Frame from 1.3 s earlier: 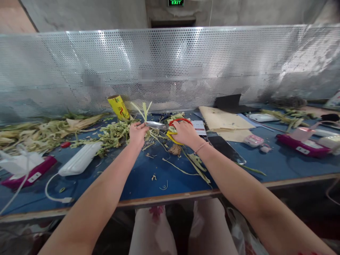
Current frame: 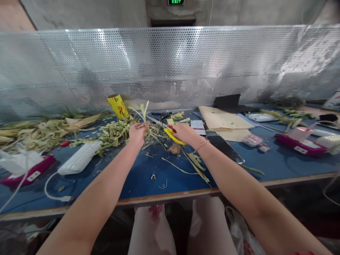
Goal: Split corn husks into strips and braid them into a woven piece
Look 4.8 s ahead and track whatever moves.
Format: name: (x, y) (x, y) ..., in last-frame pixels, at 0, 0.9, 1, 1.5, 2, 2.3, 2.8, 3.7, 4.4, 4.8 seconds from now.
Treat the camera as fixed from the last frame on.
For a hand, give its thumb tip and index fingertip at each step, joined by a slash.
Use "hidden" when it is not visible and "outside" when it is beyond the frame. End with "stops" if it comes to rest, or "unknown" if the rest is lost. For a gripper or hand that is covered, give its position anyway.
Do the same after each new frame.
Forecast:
scissors with red and yellow handles: (167, 128) (169, 126) (169, 125) (168, 125) (168, 125) (168, 125) (168, 129) (172, 129) (171, 138) (171, 138)
braided corn husk piece: (145, 124) (144, 124) (144, 124) (145, 124) (147, 124) (147, 124) (147, 124) (148, 124) (158, 124) (162, 124)
left hand: (149, 126)/(141, 124) (143, 124)/(142, 121) (144, 123)/(143, 121) (145, 123)/(144, 120) (146, 123)/(144, 120) (146, 124)/(144, 122) (146, 122)/(146, 119) (148, 124)/(146, 121) (165, 129)/(163, 131) (163, 129)/(166, 133)
right hand: (170, 133)/(175, 133) (173, 131)/(176, 125) (173, 132)/(176, 126) (174, 132)/(175, 126) (172, 132)/(174, 125) (171, 131)/(173, 126) (170, 133)/(174, 133) (174, 132)/(178, 131) (162, 130)/(161, 132) (165, 124)/(167, 120)

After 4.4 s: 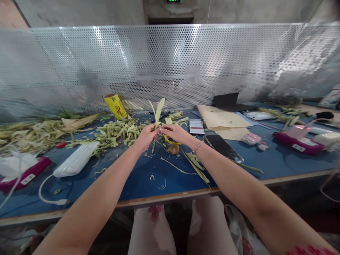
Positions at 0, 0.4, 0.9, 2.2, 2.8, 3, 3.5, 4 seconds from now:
braided corn husk piece: (157, 124) (161, 123) (160, 124) (157, 127) (157, 134) (161, 139) (157, 131) (154, 129)
left hand: (163, 129)/(162, 131) (162, 128)/(165, 133) (164, 127)/(166, 130) (158, 125)/(159, 128) (161, 137)/(162, 135) (161, 137)/(162, 135) (159, 125)/(160, 133) (153, 116)/(160, 129)
right hand: (160, 130)/(160, 132) (163, 124)/(165, 119) (166, 122)/(167, 121) (161, 133)/(159, 135) (158, 134)/(149, 131) (156, 137)/(151, 134) (162, 132)/(156, 130) (156, 139)/(151, 138)

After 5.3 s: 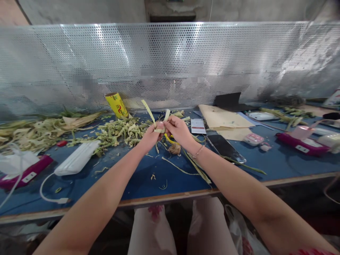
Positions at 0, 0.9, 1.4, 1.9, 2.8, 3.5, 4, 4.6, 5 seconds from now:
braided corn husk piece: (160, 129) (159, 129) (158, 127) (157, 129) (158, 136) (165, 128) (164, 128) (166, 133) (167, 131)
left hand: (165, 122)/(164, 132) (166, 123)/(163, 134) (163, 125)/(161, 132) (168, 135)/(164, 137) (171, 144)/(167, 140) (167, 128)/(162, 130) (164, 123)/(161, 127) (168, 126)/(163, 127) (166, 125)/(165, 126)
right hand: (162, 122)/(166, 125) (165, 120)/(168, 124) (164, 122)/(158, 122) (159, 130)/(158, 127) (159, 137)/(157, 135) (164, 123)/(167, 126) (165, 125)/(165, 125) (168, 124)/(167, 126) (169, 118)/(170, 125)

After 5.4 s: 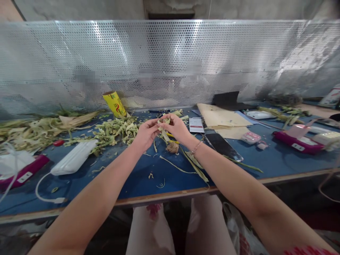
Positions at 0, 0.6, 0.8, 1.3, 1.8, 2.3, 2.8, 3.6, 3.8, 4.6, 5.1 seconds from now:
left hand: (162, 124)/(161, 120) (162, 125)/(158, 123) (164, 126)/(160, 125) (162, 125)/(159, 125) (161, 125)/(158, 125) (163, 125)/(161, 125) (160, 124)/(159, 124) (158, 122)/(156, 124) (156, 120)/(154, 123) (156, 119)/(153, 124) (152, 121)/(153, 125)
right hand: (160, 124)/(162, 120) (164, 116)/(168, 118) (166, 115)/(169, 118) (163, 118)/(165, 119) (162, 120)/(165, 121) (163, 120)/(167, 121) (163, 120)/(164, 122) (163, 123)/(165, 114) (165, 119)/(167, 114) (169, 114)/(170, 118) (163, 122)/(161, 124)

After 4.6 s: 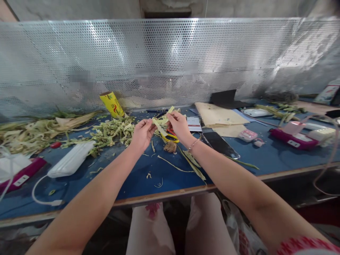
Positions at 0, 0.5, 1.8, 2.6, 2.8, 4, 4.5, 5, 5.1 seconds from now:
left hand: (153, 119)/(150, 124) (150, 121)/(150, 125) (139, 117)/(140, 122) (157, 120)/(154, 128) (157, 123)/(157, 128) (144, 118)/(146, 124) (145, 117)/(147, 127) (148, 117)/(147, 126) (148, 116)/(147, 126)
right hand: (166, 114)/(167, 118) (160, 122)/(158, 124) (159, 119)/(161, 126) (159, 121)/(161, 127) (160, 122)/(158, 128) (157, 119)/(161, 126) (159, 117)/(161, 123) (161, 115)/(163, 121) (163, 114)/(165, 120)

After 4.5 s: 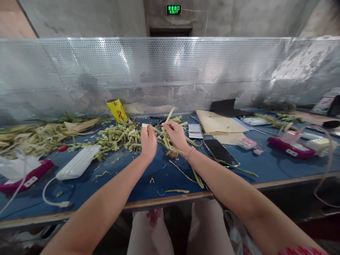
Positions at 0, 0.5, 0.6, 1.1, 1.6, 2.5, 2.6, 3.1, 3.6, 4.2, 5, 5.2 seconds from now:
left hand: (150, 124)/(152, 133) (153, 124)/(152, 132) (154, 123)/(152, 132) (172, 136)/(166, 138) (161, 131)/(162, 133) (159, 127)/(156, 135) (158, 128)/(155, 135) (157, 126)/(156, 135) (157, 126)/(157, 135) (153, 125)/(153, 133) (156, 127)/(155, 135) (157, 128)/(156, 136)
right hand: (163, 124)/(165, 130) (165, 122)/(167, 128) (167, 121)/(169, 127) (168, 124)/(168, 128) (165, 123)/(168, 129) (161, 129)/(165, 134) (160, 129)/(164, 135) (162, 126)/(165, 132) (164, 124)/(166, 129) (161, 136)/(160, 135) (159, 132)/(161, 134) (161, 133)/(163, 135)

